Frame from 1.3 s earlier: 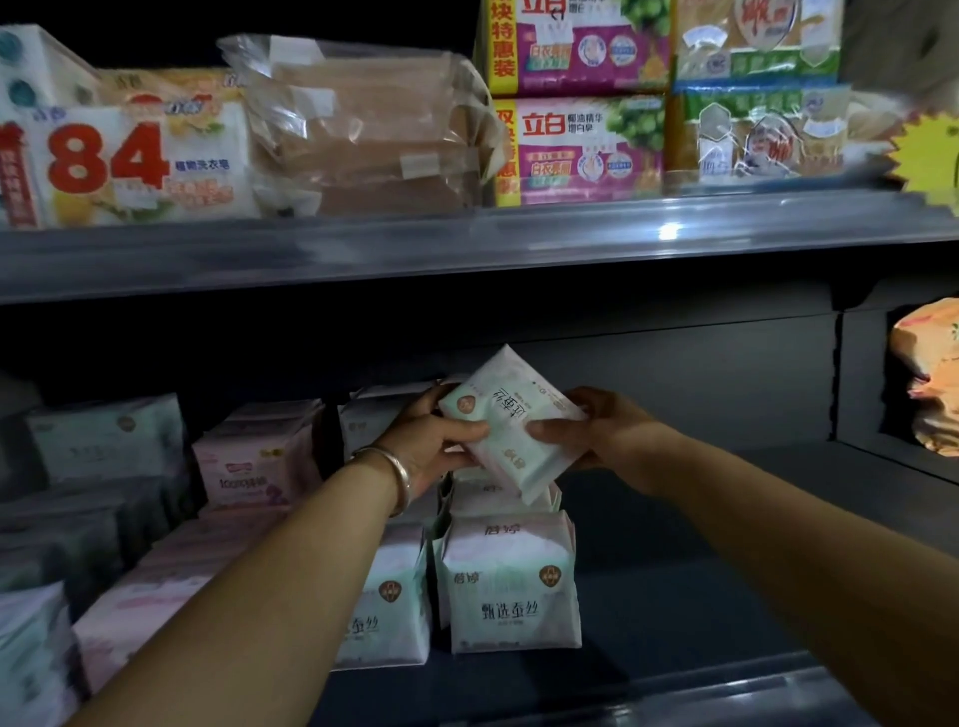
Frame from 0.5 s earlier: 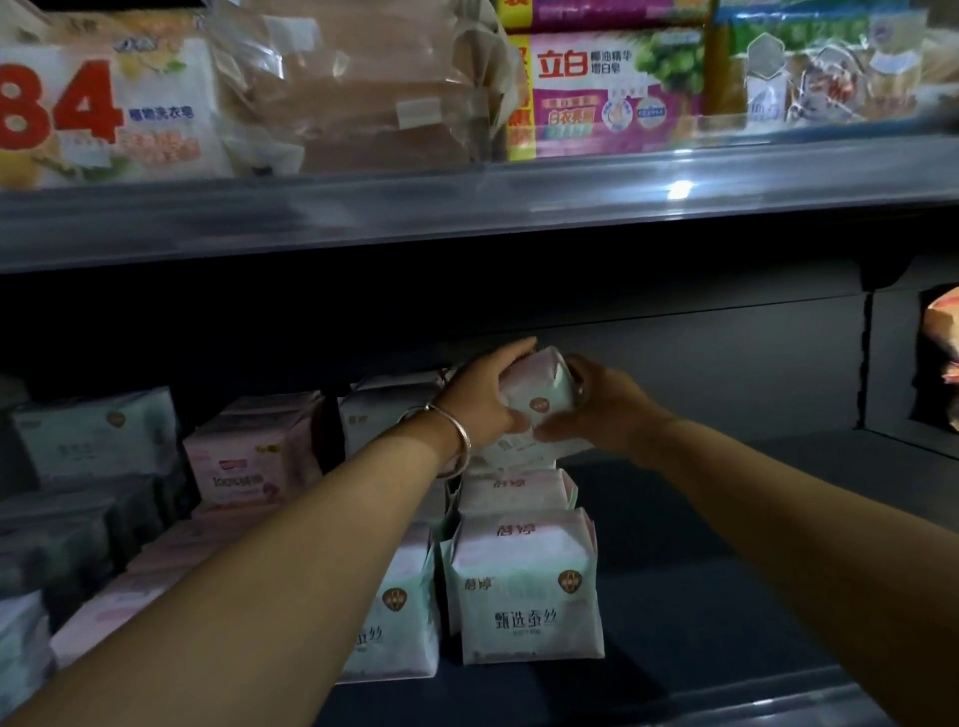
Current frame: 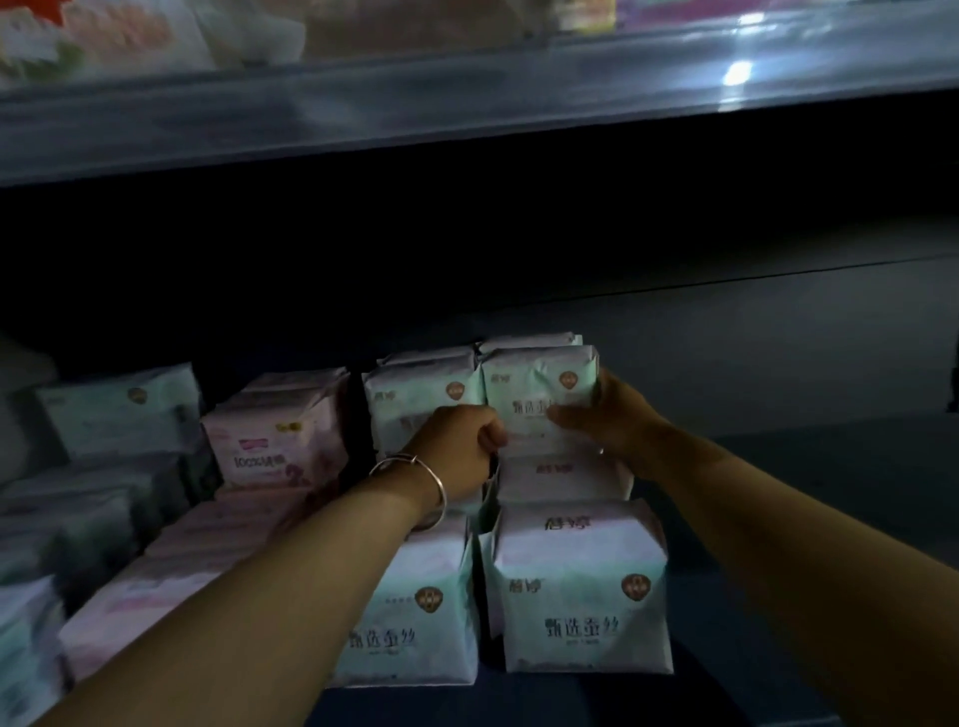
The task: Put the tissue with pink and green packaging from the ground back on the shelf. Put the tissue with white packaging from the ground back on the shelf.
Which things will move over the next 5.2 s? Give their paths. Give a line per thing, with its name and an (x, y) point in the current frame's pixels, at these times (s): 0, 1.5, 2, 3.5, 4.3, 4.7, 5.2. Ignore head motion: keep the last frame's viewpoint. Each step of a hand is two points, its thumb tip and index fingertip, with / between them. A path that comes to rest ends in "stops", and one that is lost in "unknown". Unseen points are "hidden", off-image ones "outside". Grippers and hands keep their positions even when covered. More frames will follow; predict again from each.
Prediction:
white tissue pack: hidden hidden outside hidden outside (878, 460) (906, 484)
left hand: (469, 445)/(502, 440) outside unknown
right hand: (542, 419)/(551, 387) outside unknown

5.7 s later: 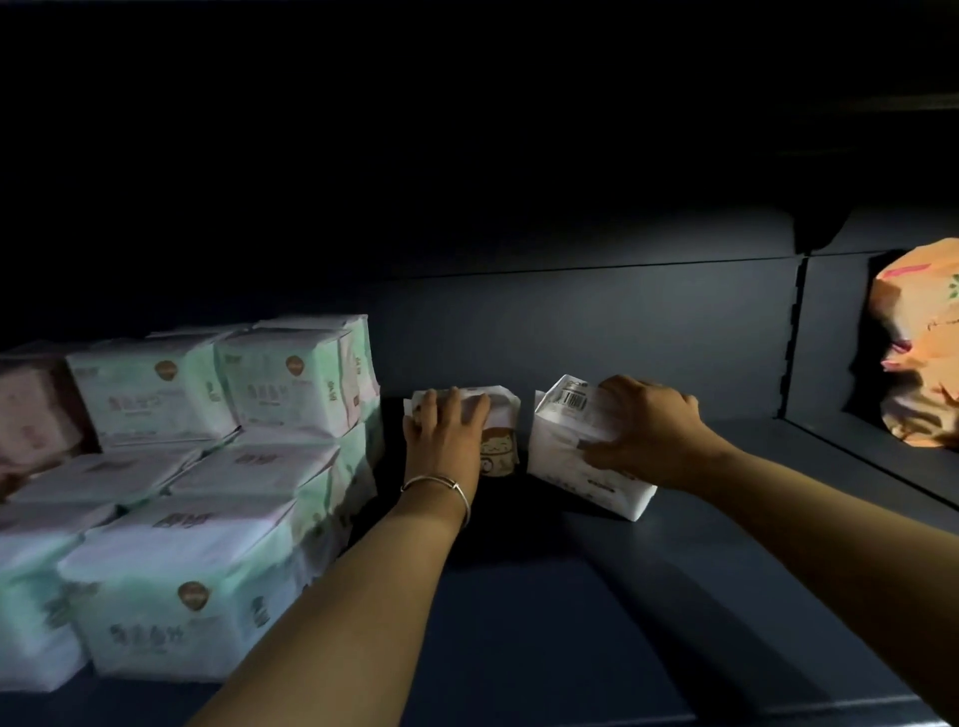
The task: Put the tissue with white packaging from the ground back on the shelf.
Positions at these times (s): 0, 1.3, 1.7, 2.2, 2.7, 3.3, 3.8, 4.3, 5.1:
white tissue pack: (465, 432) (440, 447) (440, 447) (440, 447) (440, 447) (472, 416) (468, 418) (467, 418) (464, 402)
white tissue pack: (593, 448) (549, 442) (549, 442) (549, 447) (541, 478) (575, 442) (555, 417) (566, 414) (564, 407)
left hand: (462, 441)/(484, 384) (537, 501)/(518, 384) (479, 486)/(457, 358) (504, 482)/(514, 426) (528, 518)/(547, 413) (476, 454)/(485, 376) (478, 460)/(488, 390) (489, 478)/(502, 408) outside
right hand: (577, 441)/(594, 390) (639, 427)/(584, 443) (597, 440)/(592, 413) (574, 478)/(579, 425) (551, 522)/(536, 380) (583, 450)/(582, 395) (575, 412)/(562, 376) (566, 464)/(551, 401) outside

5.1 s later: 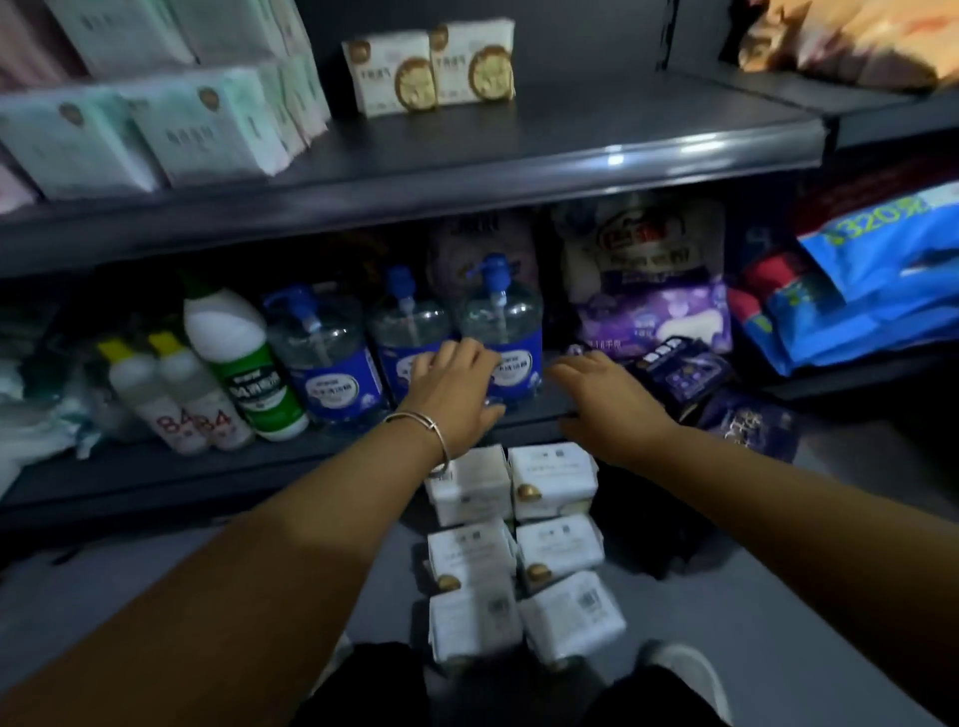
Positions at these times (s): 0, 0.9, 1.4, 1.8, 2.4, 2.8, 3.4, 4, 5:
white tissue pack: (469, 484) (471, 488) (430, 374) (406, 70) outside outside (397, 21) (390, 60) (366, 38)
white tissue pack: (553, 478) (547, 489) (539, 385) (560, 93) outside outside outside (514, 33) (481, 14)
left hand: (509, 398)/(503, 349) (476, 508)/(475, 458) (441, 401)/(447, 341) (423, 155)/(433, 42) outside outside (405, 71)/(377, 12) (386, 85)/(385, 21) (482, 34)/(460, 27)
right hand: (559, 413)/(541, 370) (535, 503)/(532, 455) (508, 403)/(517, 338) (519, 138)/(535, 40) outside outside (501, 27)/outside (486, 77)/(514, 19) outside

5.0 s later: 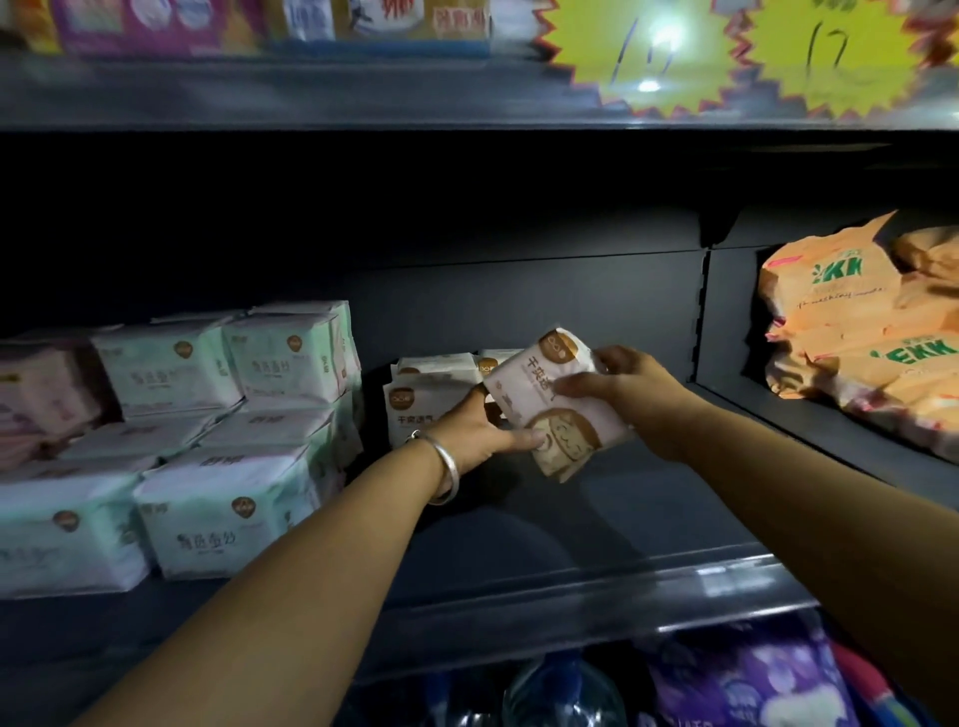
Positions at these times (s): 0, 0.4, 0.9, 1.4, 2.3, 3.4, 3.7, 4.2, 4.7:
white tissue pack: (429, 411) (429, 411) (435, 412) (435, 412) (434, 383) stops
white tissue pack: (556, 405) (564, 414) (544, 413) (533, 404) (535, 380) stops
left hand: (566, 441)/(524, 394) (540, 456)/(531, 423) (451, 428)/(468, 382) (448, 436)/(468, 394) outside outside outside outside outside
right hand: (553, 390)/(572, 365) (555, 419)/(565, 376) (533, 405)/(505, 366) (529, 413)/(506, 356) outside outside outside outside outside

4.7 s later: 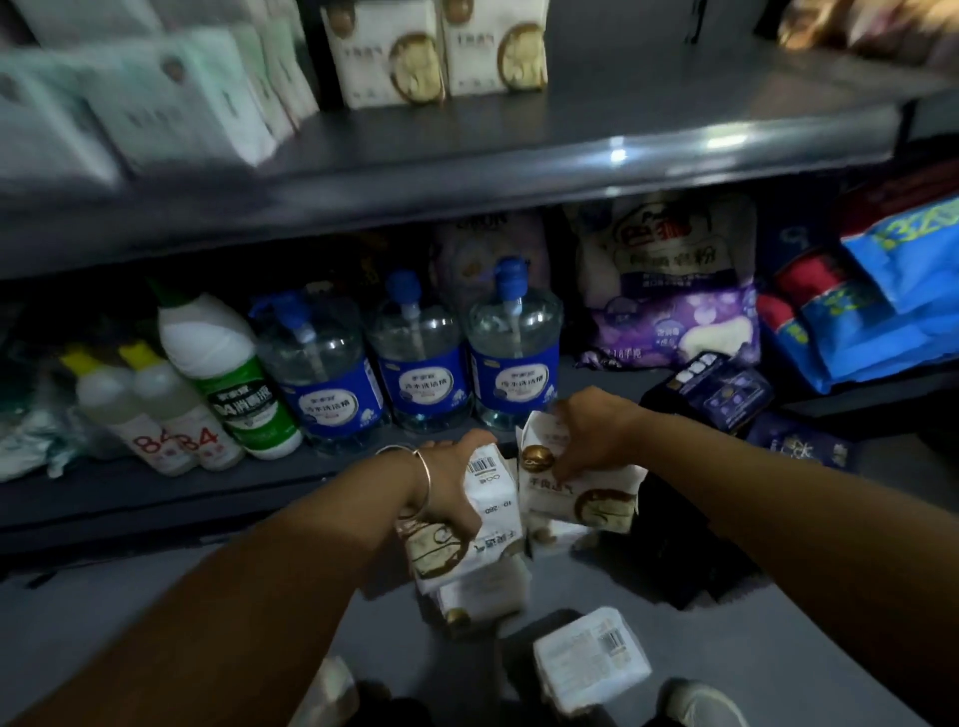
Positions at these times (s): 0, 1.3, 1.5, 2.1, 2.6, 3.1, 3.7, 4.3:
white tissue pack: (462, 517) outside (374, 1) (378, 15) (374, 51) (386, 71) stops
white tissue pack: (581, 475) (526, 24) (507, 47) stops
left hand: (471, 531)/(495, 436) outside outside (345, 17)/(349, 18) (356, 84)/(352, 94) (329, 72)/(314, 53) (445, 251)/(457, 216) (511, 604)/(494, 530)
right hand: (548, 474)/(550, 434) (494, 24)/outside (489, 22)/outside (378, 15)/outside (363, 19)/outside (392, 51)/(373, 5) (508, 268)/(507, 259) (574, 653)/(546, 563)

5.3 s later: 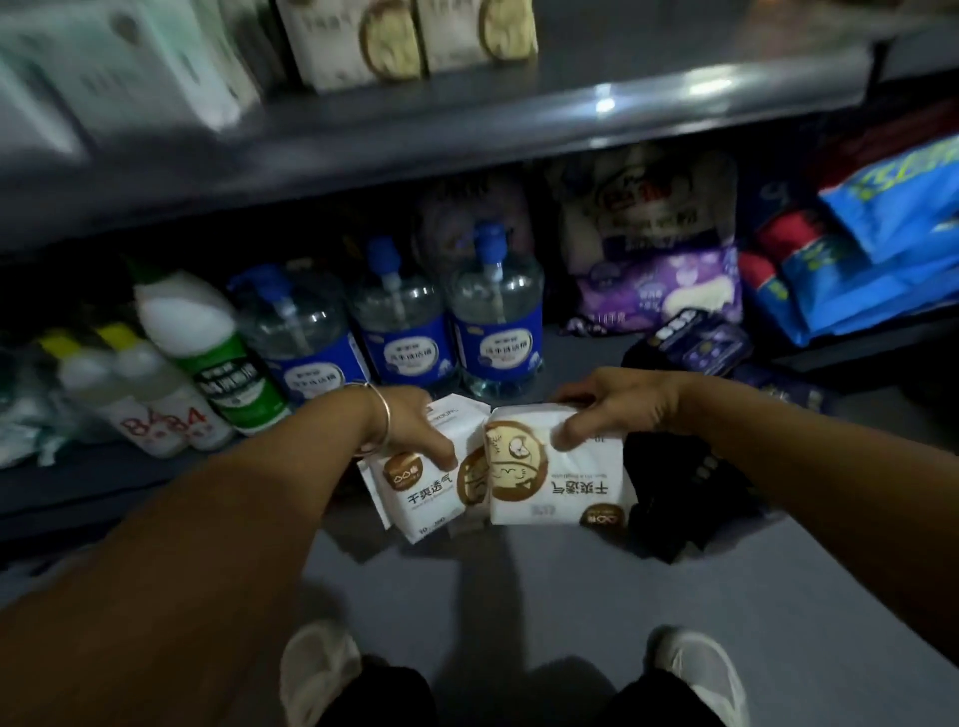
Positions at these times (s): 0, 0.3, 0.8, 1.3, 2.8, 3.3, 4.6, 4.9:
white tissue pack: (430, 468) (379, 293) outside outside outside outside outside outside
white tissue pack: (556, 466) (582, 233) hidden outside outside outside outside outside
left hand: (454, 473)/(442, 441) (409, 291)/(400, 275) outside outside outside outside outside outside
right hand: (556, 441)/(548, 428) (579, 248)/(561, 245) outside outside outside outside outside outside

